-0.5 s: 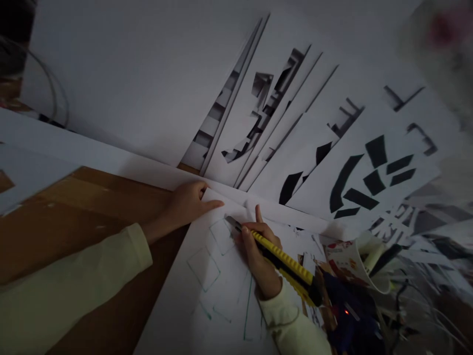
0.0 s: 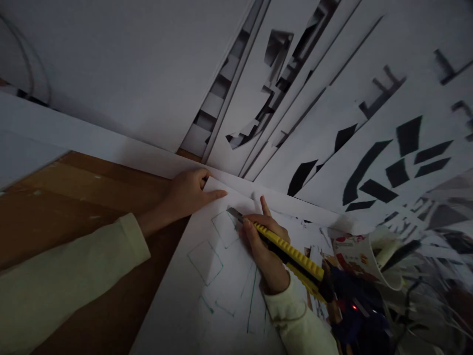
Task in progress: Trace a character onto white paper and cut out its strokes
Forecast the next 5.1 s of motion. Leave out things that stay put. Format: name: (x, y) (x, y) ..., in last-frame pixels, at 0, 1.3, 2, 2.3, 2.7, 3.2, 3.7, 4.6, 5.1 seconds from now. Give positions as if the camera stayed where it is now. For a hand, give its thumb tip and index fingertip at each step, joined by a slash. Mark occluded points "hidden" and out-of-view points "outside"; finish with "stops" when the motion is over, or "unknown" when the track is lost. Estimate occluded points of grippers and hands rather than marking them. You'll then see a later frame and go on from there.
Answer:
yellow and black utility knife: (281, 251) (285, 258) (290, 269) (295, 276) (301, 285) (302, 263) (283, 248) (277, 252) (281, 261)
right hand: (244, 222)/(242, 220) (245, 229)/(247, 231) (251, 239)/(252, 241) (254, 245)/(255, 247) (258, 251)/(259, 254) (259, 231)/(261, 234) (243, 221)/(244, 223) (242, 225)/(242, 227) (245, 233)/(247, 235)

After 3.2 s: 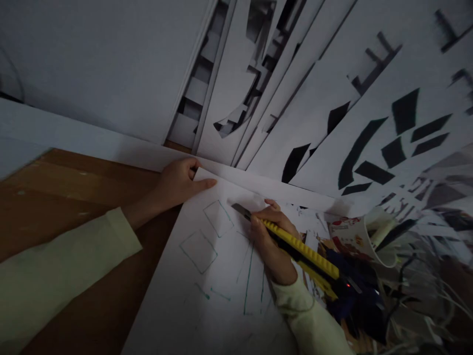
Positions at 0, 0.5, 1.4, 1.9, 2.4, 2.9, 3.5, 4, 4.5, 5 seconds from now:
yellow and black utility knife: (293, 246) (274, 232) (268, 236) (273, 245) (278, 255) (282, 261) (286, 267) (304, 267) (273, 237) (267, 236)
right hand: (251, 218)/(252, 220) (234, 209)/(235, 211) (234, 213)/(234, 215) (238, 220)/(239, 222) (241, 227)/(242, 229) (244, 232)/(244, 234) (247, 237)/(248, 240) (267, 236)/(269, 239) (235, 212)/(235, 213) (231, 212)/(231, 214)

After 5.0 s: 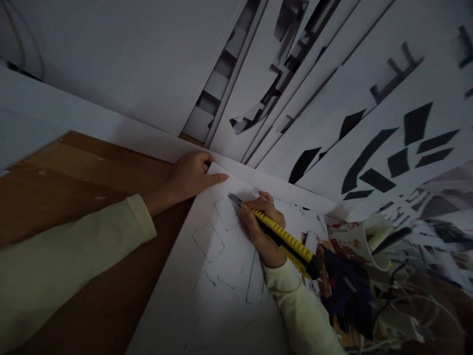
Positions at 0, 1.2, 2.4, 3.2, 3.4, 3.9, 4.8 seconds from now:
yellow and black utility knife: (276, 233) (280, 229) (293, 244) (301, 245) (302, 243) (303, 259) (311, 262)
left hand: (228, 177)/(215, 172) (226, 178)/(214, 172) (229, 178)/(213, 174) (229, 178)/(214, 174) (230, 178)/(214, 174) (235, 187)/(219, 172) (226, 179)/(208, 176)
right hand: (242, 207)/(243, 209) (243, 205)/(243, 207) (250, 221)/(252, 224) (253, 225)/(255, 228) (253, 218)/(256, 226) (256, 220)/(259, 229) (304, 229)/(284, 229)

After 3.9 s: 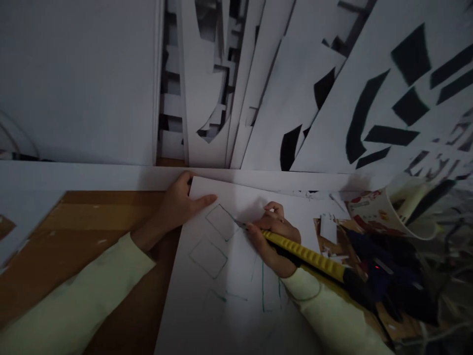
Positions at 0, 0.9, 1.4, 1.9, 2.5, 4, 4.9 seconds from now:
yellow and black utility knife: (302, 255) (316, 256) outside (282, 221) (255, 199) (257, 197) (260, 193)
white sheet with green traced outlines: (244, 281) (241, 291) (224, 310) (233, 305) (227, 305) (229, 308) (234, 306)
left hand: (219, 196)/(203, 185) (198, 195)/(188, 194) (154, 213)/(163, 210) (201, 194)/(201, 203) (214, 192)/(195, 202) (213, 194)/(189, 201) (216, 193)/(205, 199)
right hand: (246, 224)/(251, 233) (291, 224)/(277, 226) (304, 347)/(289, 297) (228, 210)/(231, 215) (219, 201)/(230, 209) (219, 206)/(230, 214) (226, 205)/(241, 210)

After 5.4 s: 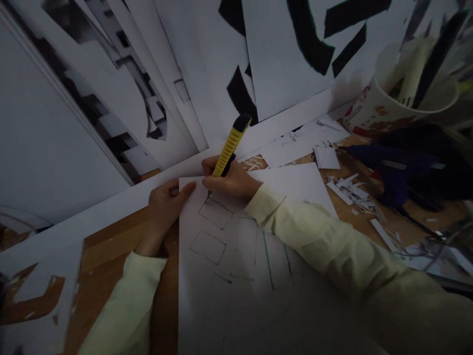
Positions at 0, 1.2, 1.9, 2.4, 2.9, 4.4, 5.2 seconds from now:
yellow and black utility knife: (228, 156) (231, 151) (233, 150) (227, 158) (222, 164) (226, 153) (229, 154)
right hand: (201, 182)/(218, 178) (204, 175)/(221, 173) (205, 176)/(222, 173) (191, 185)/(211, 185) (189, 193)/(210, 190) (198, 183)/(219, 178) (199, 177)/(218, 178)

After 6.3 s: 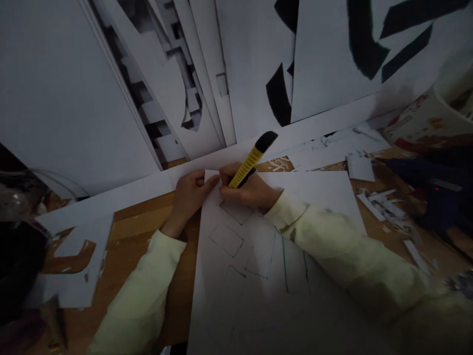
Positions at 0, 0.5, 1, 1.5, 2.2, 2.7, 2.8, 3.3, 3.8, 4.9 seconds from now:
yellow and black utility knife: (249, 166) (255, 153) (268, 147) (284, 139) (268, 233) (272, 230) (272, 230) (270, 229) (267, 231) (268, 239)
white sheet with green traced outlines: (268, 267) (268, 266) (268, 267) (268, 266) (259, 265) (252, 266) (253, 267) (254, 266) (253, 266) (249, 267)
left hand: (217, 176)/(206, 189) (218, 174)/(214, 181) (218, 174)/(213, 182) (218, 174)/(213, 185) (223, 173)/(203, 184) (222, 173)/(201, 185) (223, 173)/(201, 185) (222, 173)/(203, 185) (221, 172)/(201, 185) (220, 174)/(199, 186)

